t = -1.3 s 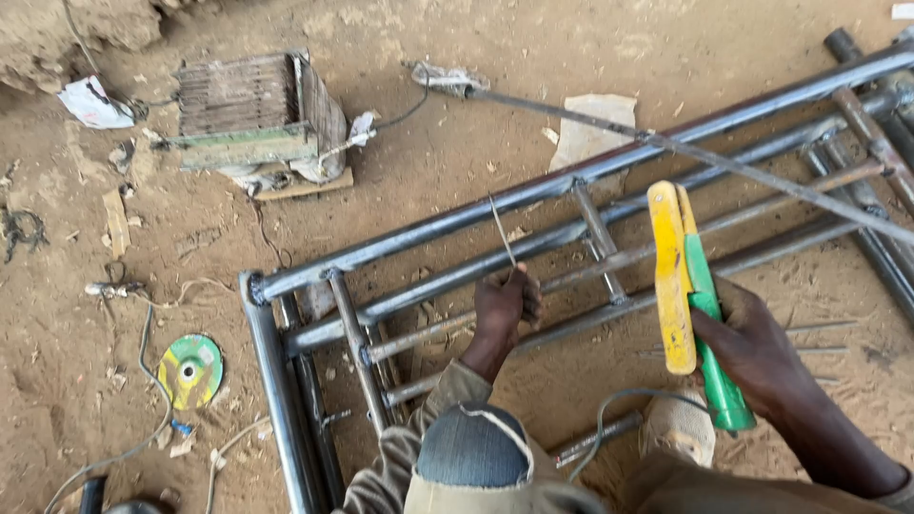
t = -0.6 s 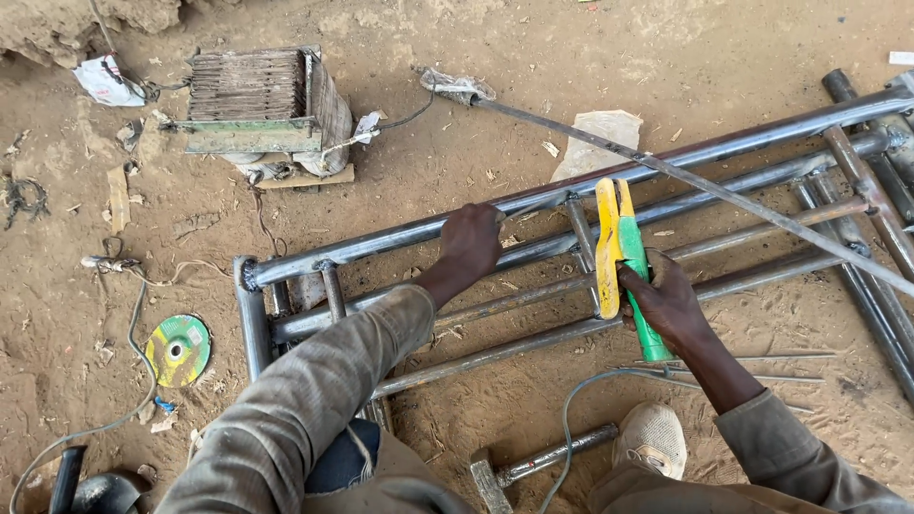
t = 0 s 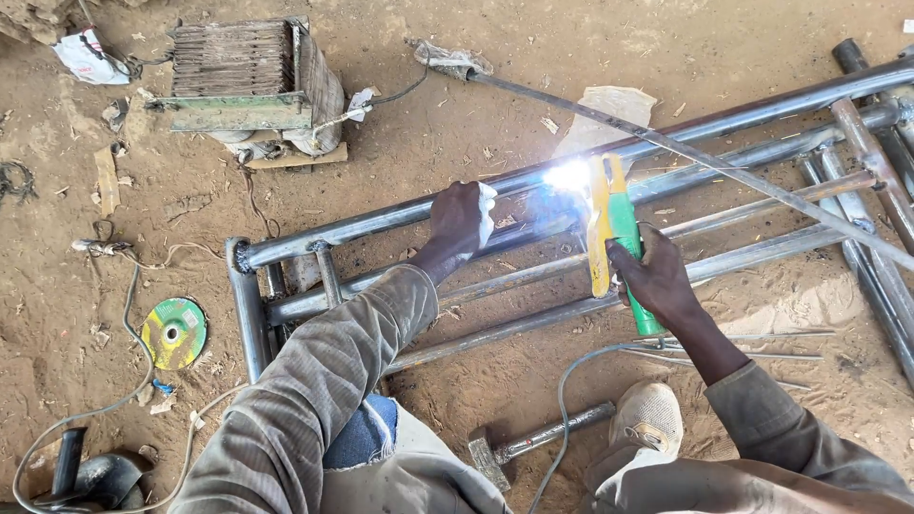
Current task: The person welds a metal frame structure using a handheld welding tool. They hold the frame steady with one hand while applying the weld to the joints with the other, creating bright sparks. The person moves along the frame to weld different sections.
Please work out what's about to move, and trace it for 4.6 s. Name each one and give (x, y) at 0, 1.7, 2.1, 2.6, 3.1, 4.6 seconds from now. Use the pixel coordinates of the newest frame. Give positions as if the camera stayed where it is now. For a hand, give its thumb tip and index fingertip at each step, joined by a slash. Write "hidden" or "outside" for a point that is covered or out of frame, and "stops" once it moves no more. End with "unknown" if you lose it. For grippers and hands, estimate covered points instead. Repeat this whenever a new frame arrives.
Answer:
left hand: (485, 214)/(484, 202) (480, 219)/(479, 212) (484, 214)/(484, 213) (488, 207)/(485, 211) (485, 210)/(484, 215) (482, 219)/(482, 225)

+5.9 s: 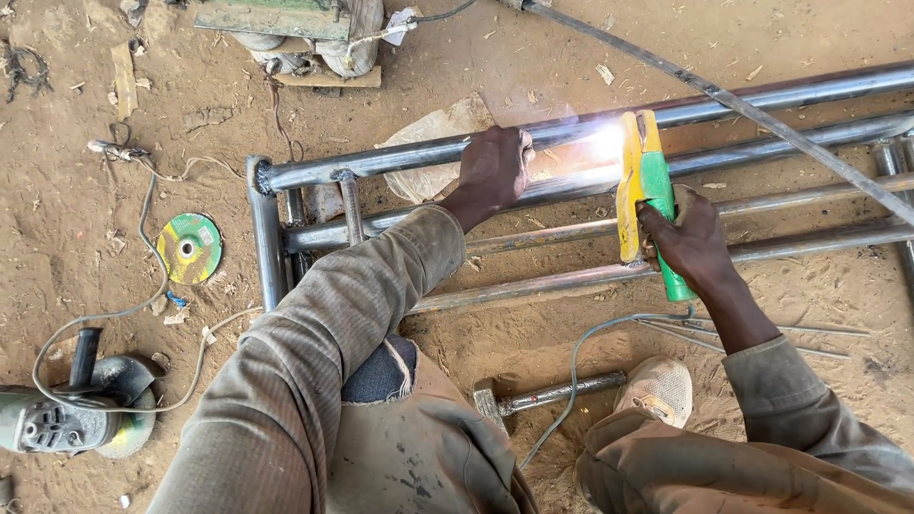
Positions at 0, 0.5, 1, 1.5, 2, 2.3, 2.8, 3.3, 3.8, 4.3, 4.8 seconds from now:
yellow and green electrode holder: (650, 203) (655, 199) (654, 197) (648, 202) (651, 202) (659, 196) (656, 200) (658, 199) (667, 196) stops
short thin filler rod: (560, 144) (568, 141) (569, 142) (568, 143) (562, 144) (570, 142) (567, 140) (575, 139) stops
right hand: (653, 209)/(659, 216) (652, 209)/(655, 214) (647, 207)/(651, 212) (645, 210)/(650, 217) (647, 206)/(650, 215) (659, 201)/(663, 208) (661, 201)/(665, 211) (657, 204)/(659, 209) (670, 202)/(669, 207) (656, 203)/(655, 209) (663, 202)/(663, 206)

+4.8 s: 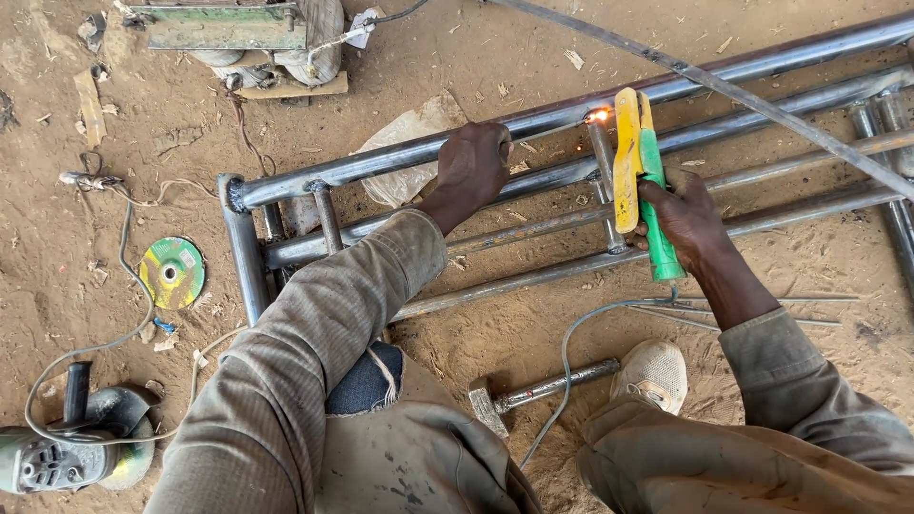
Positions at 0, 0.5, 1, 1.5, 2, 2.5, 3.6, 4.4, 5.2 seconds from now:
yellow and green electrode holder: (641, 181) (637, 181) (702, 256) (679, 268) (681, 265) (683, 265) (680, 262) (667, 269) (664, 265)
short thin filler rod: (548, 131) (547, 131) (571, 172) (574, 196) (570, 199) (577, 201) stops
left hand: (506, 145)/(504, 157) (504, 145)/(503, 158) (530, 172)/(526, 173) (528, 198)/(534, 204) (536, 205)/(533, 206) (521, 208)/(525, 219) (529, 214)/(524, 220) (528, 215)/(525, 221) (547, 221)/(528, 228)
right hand: (635, 186)/(637, 190) (631, 185)/(631, 191) (708, 245)/(695, 259) (667, 256)/(671, 280) (665, 255)/(669, 277) (670, 253)/(673, 277) (667, 253)/(668, 274) (655, 259)/(660, 277) (633, 290)/(660, 276)

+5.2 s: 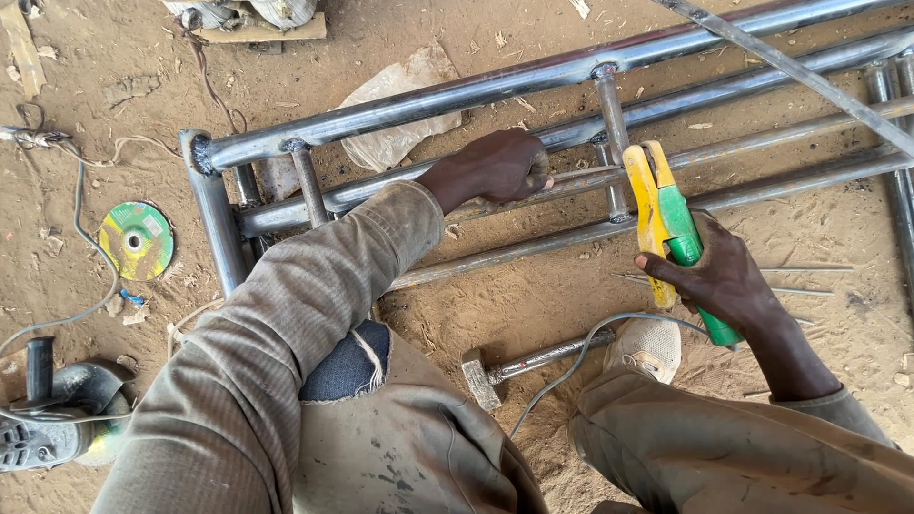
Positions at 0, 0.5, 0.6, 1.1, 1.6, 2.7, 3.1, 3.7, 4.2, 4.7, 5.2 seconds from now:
yellow and green electrode holder: (671, 236) (671, 226) (691, 223) (662, 220) (681, 222) (711, 200) (752, 144) (748, 154) (885, 180) (831, 163) (714, 220)
long welding electrode: (714, 300) (714, 300) (714, 300) (714, 300) hidden hidden hidden hidden hidden hidden outside
left hand: (549, 187)/(528, 195) (550, 186)/(530, 184) (552, 187)/(529, 185) (553, 188)/(542, 177) (547, 188)/(543, 178) (556, 195)/(544, 173) (645, 274)/(647, 275) (665, 290)/(664, 301) (577, 206)/(594, 208) (531, 112)/(565, 98) outside
right hand: (638, 262)/(666, 247) (647, 260)/(683, 226) (655, 254)/(691, 220) (638, 262)/(675, 214) (651, 253)/(691, 211) (695, 231)/(716, 213) (724, 182)/(757, 163) (722, 179)/(759, 151) (882, 175)/(848, 176) outside/(767, 142) (743, 195)/(673, 206)

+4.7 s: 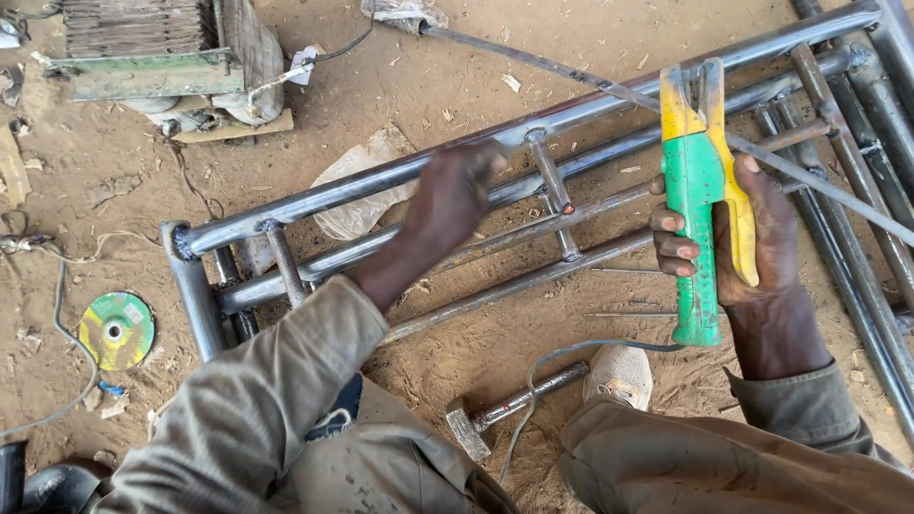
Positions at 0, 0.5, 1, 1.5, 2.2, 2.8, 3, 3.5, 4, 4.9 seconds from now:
yellow and green electrode holder: (701, 200) (625, 254) (631, 247) (670, 255) (807, 416) (791, 474) (809, 465) (794, 451) (777, 434) (801, 440)
long welding electrode: hidden (497, 65) (486, 71) (551, 96) (660, 268) (646, 291) (654, 291) (647, 286) (644, 295) (661, 297)
left hand: (468, 178)/(495, 164) (542, 93)/(534, 81) (573, 120)/(567, 119) (582, 155)/(576, 142) (481, 241)/(486, 232) (477, 249)/(481, 251) (483, 245)/(479, 250) (490, 246)/(484, 253) (487, 242)/(497, 241) (492, 248)/(486, 230)
right hand: (749, 164)/(654, 187) (640, 232)/(593, 246) (645, 235)/(604, 238) (664, 250)/(649, 238) (756, 414)/(791, 405) (740, 453)/(785, 454) (761, 449)/(800, 444) (748, 448)/(783, 438) (739, 454)/(782, 414) (754, 446)/(793, 438)

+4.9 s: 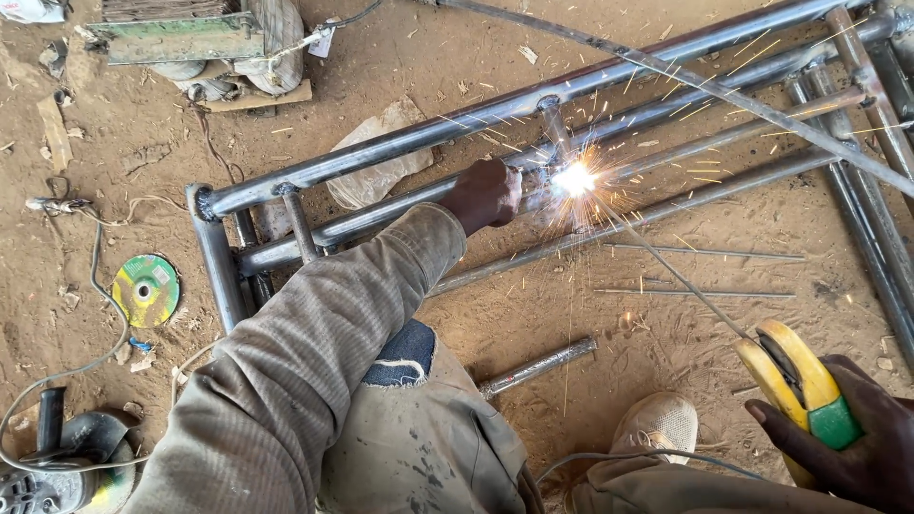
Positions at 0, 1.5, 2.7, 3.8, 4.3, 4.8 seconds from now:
yellow and green electrode holder: (810, 407) (809, 403) (818, 399) (814, 388) (824, 377) (826, 383)
long welding electrode: (673, 268) (660, 262) (671, 255) (657, 251) (666, 245) (667, 251)
left hand: (501, 218)/(496, 201) (490, 210)/(503, 199) (486, 209)/(502, 194) (485, 166)/(494, 164) (484, 183)/(495, 175) (493, 170)/(500, 168)
right hand: (759, 413)/(802, 406) (758, 406)/(790, 397) (761, 397)/(797, 399) (759, 386)/(795, 382) (777, 375)/(802, 352) (781, 379)/(801, 334)

